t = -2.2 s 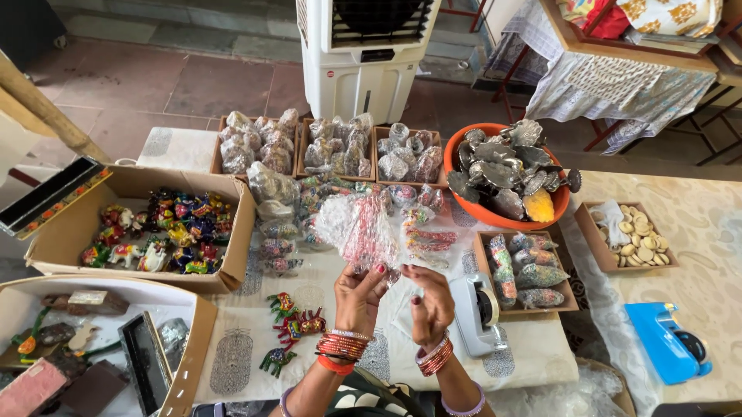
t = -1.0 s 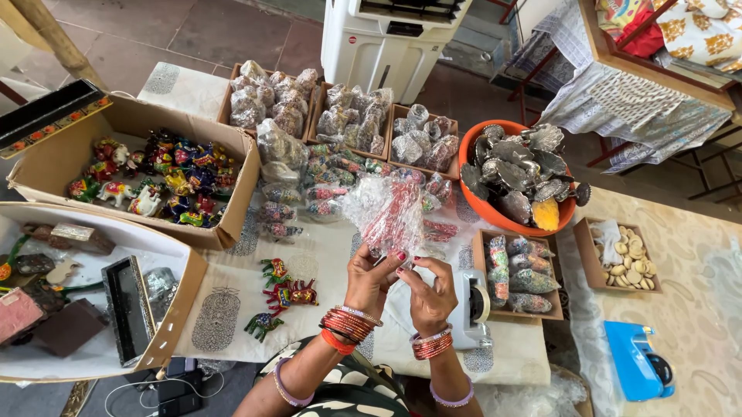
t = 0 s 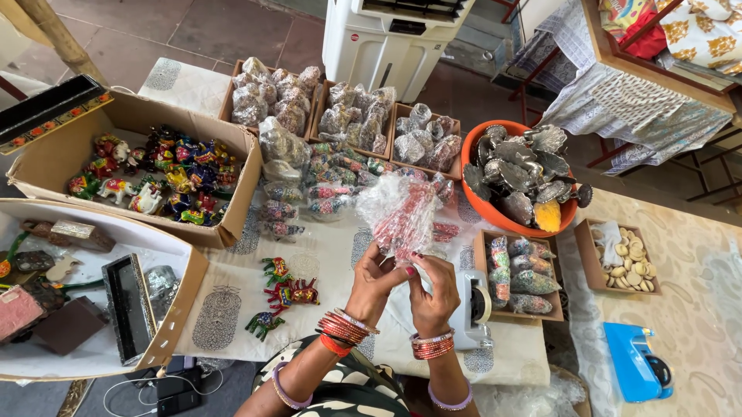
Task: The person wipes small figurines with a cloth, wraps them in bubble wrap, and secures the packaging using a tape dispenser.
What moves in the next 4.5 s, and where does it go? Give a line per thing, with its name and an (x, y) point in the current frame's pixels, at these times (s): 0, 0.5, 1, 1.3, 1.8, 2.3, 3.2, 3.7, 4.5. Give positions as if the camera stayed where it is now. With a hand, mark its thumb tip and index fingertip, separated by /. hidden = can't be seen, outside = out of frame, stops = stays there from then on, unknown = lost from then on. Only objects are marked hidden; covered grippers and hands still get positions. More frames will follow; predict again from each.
red figurine in bubble wrap: (402, 215) (417, 222) (435, 228) (436, 236) (437, 243) (429, 252) (422, 261) (419, 263) (390, 265)
left hand: (408, 272)/(401, 237) (414, 276)/(403, 256) (427, 295)/(414, 253) (424, 291)/(415, 256) (424, 295)/(419, 259) (418, 286)/(410, 255) (398, 276)/(397, 258) (397, 275)/(383, 243) (361, 264)/(347, 241)
right hand: (406, 264)/(421, 257) (408, 271)/(427, 264) (433, 271)/(448, 263) (430, 273)/(440, 262) (431, 279)/(443, 266) (440, 288)/(447, 276) (405, 295)/(408, 283) (400, 289)/(404, 283) (493, 314)/(500, 308)

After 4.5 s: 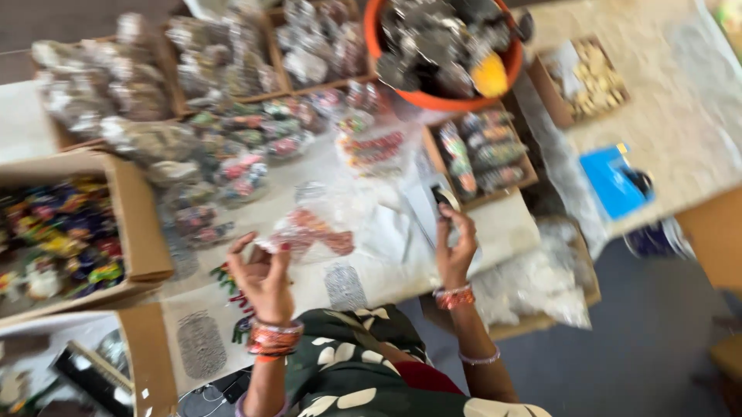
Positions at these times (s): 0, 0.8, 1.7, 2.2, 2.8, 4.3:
red figurine in bubble wrap: (313, 233) (327, 250) (335, 246) (349, 247) (339, 262) (332, 270)
left hand: (282, 250)/(253, 235) (302, 262)/(271, 253) (304, 261)/(286, 249) (313, 261)/(291, 244) (331, 264)/(301, 245) (324, 277)/(307, 259)
right hand: (442, 219)/(446, 210) (463, 238)/(463, 236) (467, 248)/(466, 250) (453, 263)/(454, 258) (351, 279)/(344, 282) (329, 280)/(326, 270)

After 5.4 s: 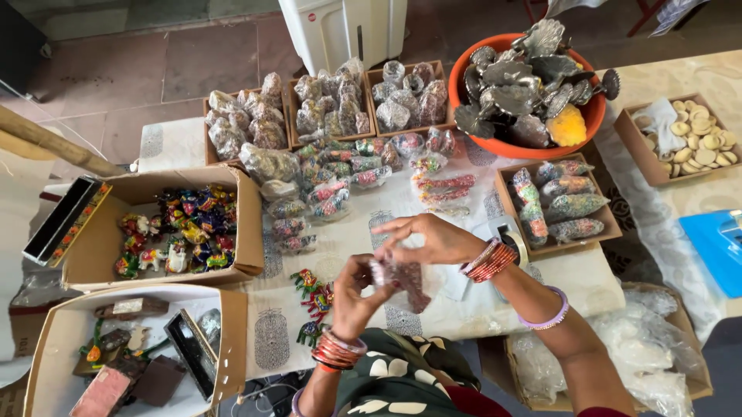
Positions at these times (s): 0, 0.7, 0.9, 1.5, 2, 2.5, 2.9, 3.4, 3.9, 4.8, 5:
red figurine in bubble wrap: (401, 278) (344, 208) (345, 211) (364, 227) (346, 225) (288, 232) (301, 236) (343, 238) (354, 242) (341, 242) (335, 243)
left hand: (394, 286)/(379, 266) (361, 244)/(363, 227) (367, 245)/(362, 228) (332, 246)/(326, 213) (317, 235)/(316, 229) (293, 241)/(292, 235) (294, 237)/(294, 226) (339, 237)/(335, 226) (347, 245)/(330, 226) (340, 239)/(339, 238) (334, 234)/(336, 235)
right hand: (400, 271)/(395, 263) (367, 247)/(374, 207) (366, 238)/(369, 209) (380, 227)/(362, 221) (368, 227)/(376, 207) (282, 238)/(295, 199) (340, 215)/(339, 195) (395, 225)/(376, 211) (450, 214)/(466, 168) (385, 229)/(385, 217) (370, 231)/(375, 218)

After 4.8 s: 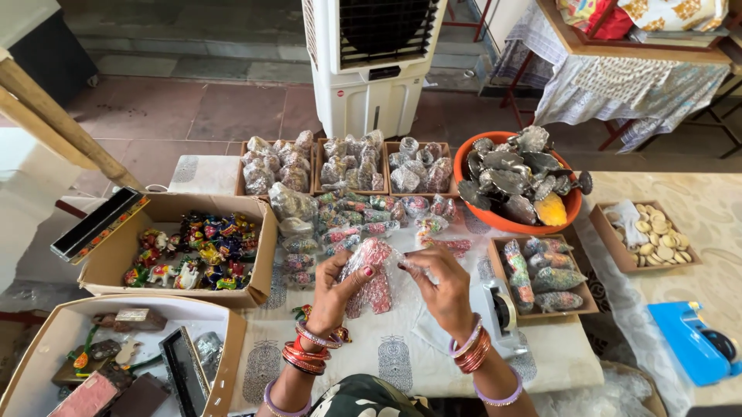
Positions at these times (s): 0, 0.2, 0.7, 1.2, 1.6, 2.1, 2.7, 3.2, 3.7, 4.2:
red figurine in bubble wrap: (370, 276) (366, 274) (369, 276) (360, 277) (368, 265) (370, 261) (363, 268) (379, 264) (380, 260) (374, 261)
left hand: (370, 272)/(367, 273) (365, 267)/(366, 269) (366, 269)/(366, 269) (351, 269)/(365, 257) (360, 256)/(369, 248) (361, 251)/(372, 247) (371, 266)/(366, 245) (385, 276)/(371, 247) (381, 266)/(370, 245) (380, 266)/(365, 249)
right hand: (409, 269)/(412, 257) (398, 268)/(406, 255) (400, 275)/(398, 267) (387, 294)/(372, 272) (403, 275)/(388, 253) (396, 286)/(381, 265) (417, 275)/(410, 243) (404, 276)/(408, 261) (403, 282)/(413, 269) (402, 286)/(394, 270)

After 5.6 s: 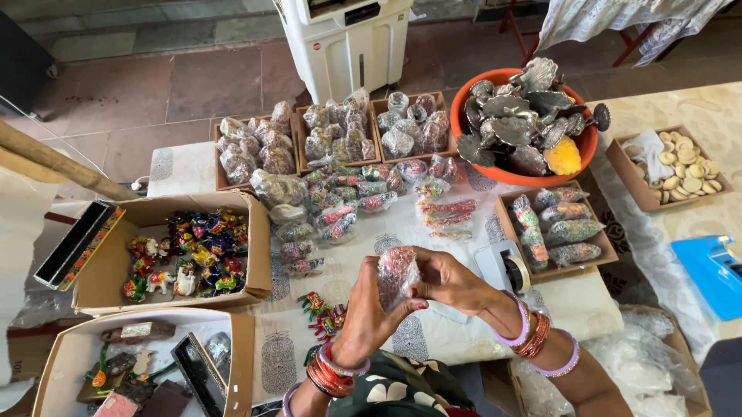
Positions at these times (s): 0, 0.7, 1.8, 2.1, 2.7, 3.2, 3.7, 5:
red figurine in bubble wrap: (397, 276) (392, 252) (391, 251) (388, 251) (380, 246) (382, 244) (370, 249) (371, 247)
left hand: (427, 307)/(388, 258) (411, 279)/(378, 244) (393, 273)/(379, 244) (389, 272)/(376, 246) (386, 268)/(368, 240) (380, 264)/(372, 246) (377, 262)/(361, 241) (368, 265)/(362, 245)
right hand: (410, 290)/(390, 257) (403, 264)/(400, 239) (401, 248)/(391, 233) (396, 261)/(390, 233) (389, 253)/(381, 232) (393, 273)/(390, 232) (379, 273)/(385, 232) (380, 272)/(388, 229)

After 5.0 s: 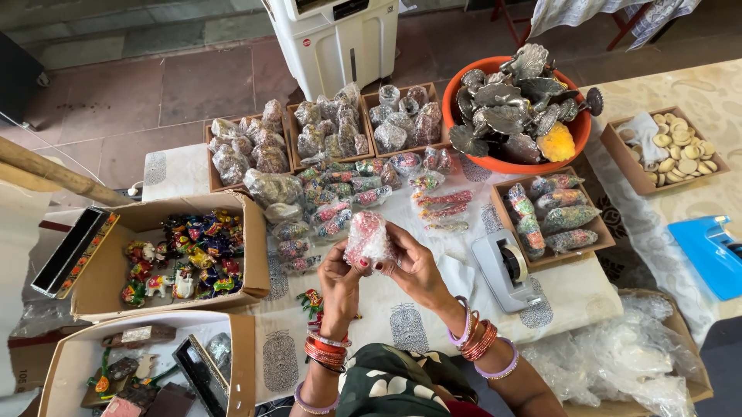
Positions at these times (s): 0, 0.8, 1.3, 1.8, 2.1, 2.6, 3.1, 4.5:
red figurine in bubble wrap: (368, 241) (371, 247) (364, 242) (367, 246) (366, 246) (363, 245) (364, 244) (394, 256)
left hand: (366, 259)/(358, 240) (369, 262)/(367, 237) (368, 263)/(352, 232) (373, 257)/(367, 239) (366, 256)/(361, 236) (342, 249)/(361, 228) (353, 252)/(366, 237) (390, 270)/(391, 250)
right hand: (377, 265)/(383, 222) (391, 246)/(386, 234) (385, 259)/(387, 229) (384, 260)/(385, 234) (384, 265)/(386, 226) (417, 283)/(417, 237) (386, 282)/(384, 250) (536, 298)/(538, 290)

